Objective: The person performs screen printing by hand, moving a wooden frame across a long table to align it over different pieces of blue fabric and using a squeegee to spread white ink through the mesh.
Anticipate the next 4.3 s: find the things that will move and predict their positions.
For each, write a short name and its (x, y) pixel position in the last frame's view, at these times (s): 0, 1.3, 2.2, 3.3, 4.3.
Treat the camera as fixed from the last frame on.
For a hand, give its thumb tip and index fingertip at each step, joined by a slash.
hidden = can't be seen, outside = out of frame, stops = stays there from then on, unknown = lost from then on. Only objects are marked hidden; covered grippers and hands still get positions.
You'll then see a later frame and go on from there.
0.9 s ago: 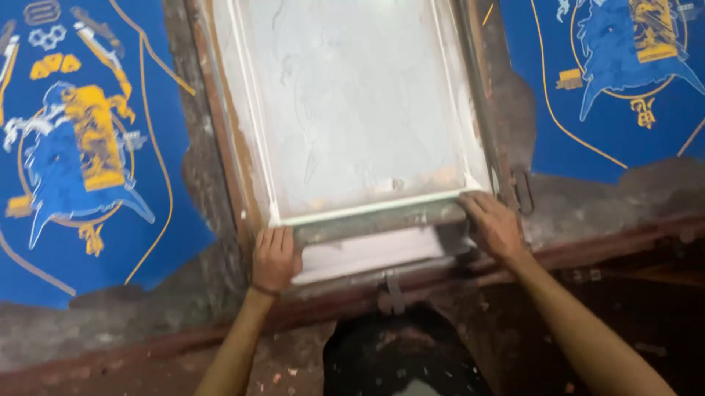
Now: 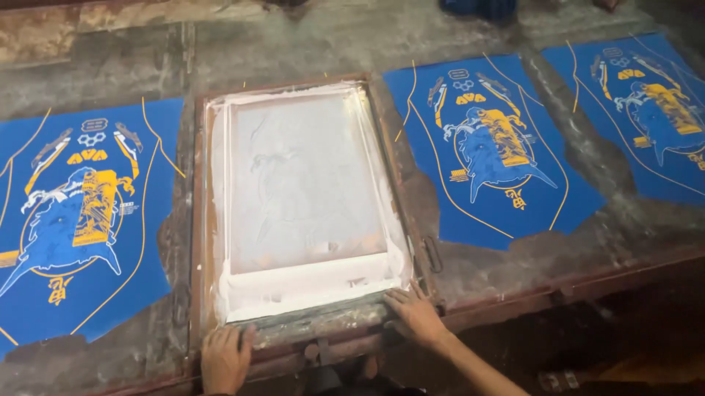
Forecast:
wooden screen printing frame: (308, 204) (290, 182) (311, 192) (309, 204) (309, 204)
long squeegee: (317, 320) (298, 319) (323, 333) (326, 317) (323, 268)
left hand: (251, 330)/(237, 328) (158, 262)/(158, 280) (176, 286)/(176, 303) (263, 343)/(246, 330) (254, 292)/(244, 281)
right hand: (392, 321)/(385, 299) (433, 216)/(430, 225) (432, 242)/(433, 251) (416, 319)/(397, 295) (398, 258)/(390, 246)

